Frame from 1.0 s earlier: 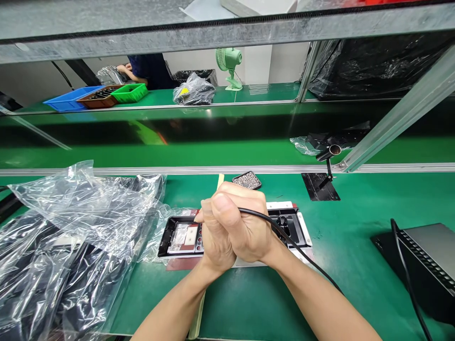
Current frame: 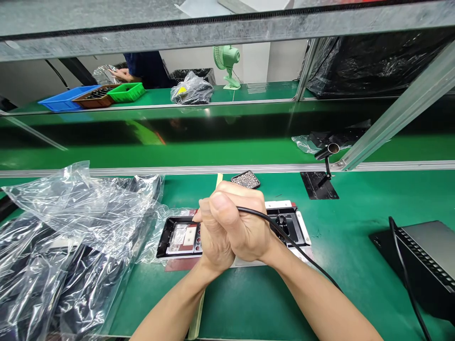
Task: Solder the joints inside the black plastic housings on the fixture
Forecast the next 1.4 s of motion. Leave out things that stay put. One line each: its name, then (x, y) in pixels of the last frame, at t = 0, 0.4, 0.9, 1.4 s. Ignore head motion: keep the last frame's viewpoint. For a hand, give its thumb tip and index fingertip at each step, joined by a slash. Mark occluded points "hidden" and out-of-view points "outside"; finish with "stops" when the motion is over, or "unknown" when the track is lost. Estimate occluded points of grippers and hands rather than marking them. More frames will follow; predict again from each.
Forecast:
left hand: (208, 200)/(210, 219) (211, 195)/(210, 218) (220, 198)/(211, 220) (219, 195)/(211, 220)

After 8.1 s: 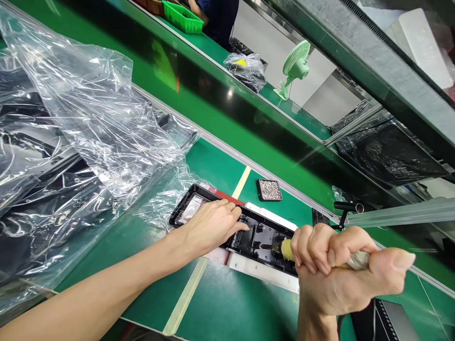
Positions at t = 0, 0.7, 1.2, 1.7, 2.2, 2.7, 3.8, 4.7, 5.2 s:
right hand: (415, 253)/(338, 270) (449, 272)/(335, 266) (413, 255)/(338, 270) (417, 257)/(337, 269) (436, 268)/(336, 272) (436, 268)/(335, 270) (438, 265)/(335, 265) (436, 260)/(333, 265) (432, 261)/(331, 265)

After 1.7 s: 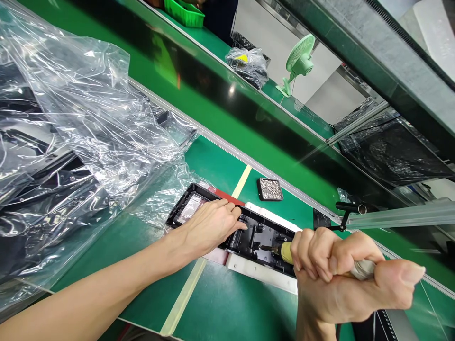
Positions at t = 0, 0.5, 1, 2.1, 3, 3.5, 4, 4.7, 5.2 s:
right hand: (427, 268)/(339, 278) (449, 281)/(339, 281) (448, 281)/(337, 278) (451, 278)/(337, 272) (449, 274)/(335, 272) (445, 274)/(333, 273) (446, 273)/(333, 272) (446, 277)/(334, 274) (409, 253)/(336, 276)

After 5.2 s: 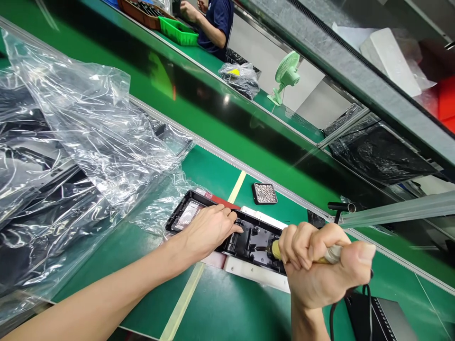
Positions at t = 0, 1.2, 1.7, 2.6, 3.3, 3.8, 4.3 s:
yellow-handled soldering iron with black cord: (290, 250) (300, 252) (304, 256) (305, 229) (298, 226) (315, 220) (319, 219)
right hand: (371, 237)/(318, 264) (355, 227)/(322, 260) (354, 233)/(330, 264) (364, 206)/(343, 231) (347, 200)/(320, 225) (332, 190)/(308, 216) (329, 190)/(306, 222)

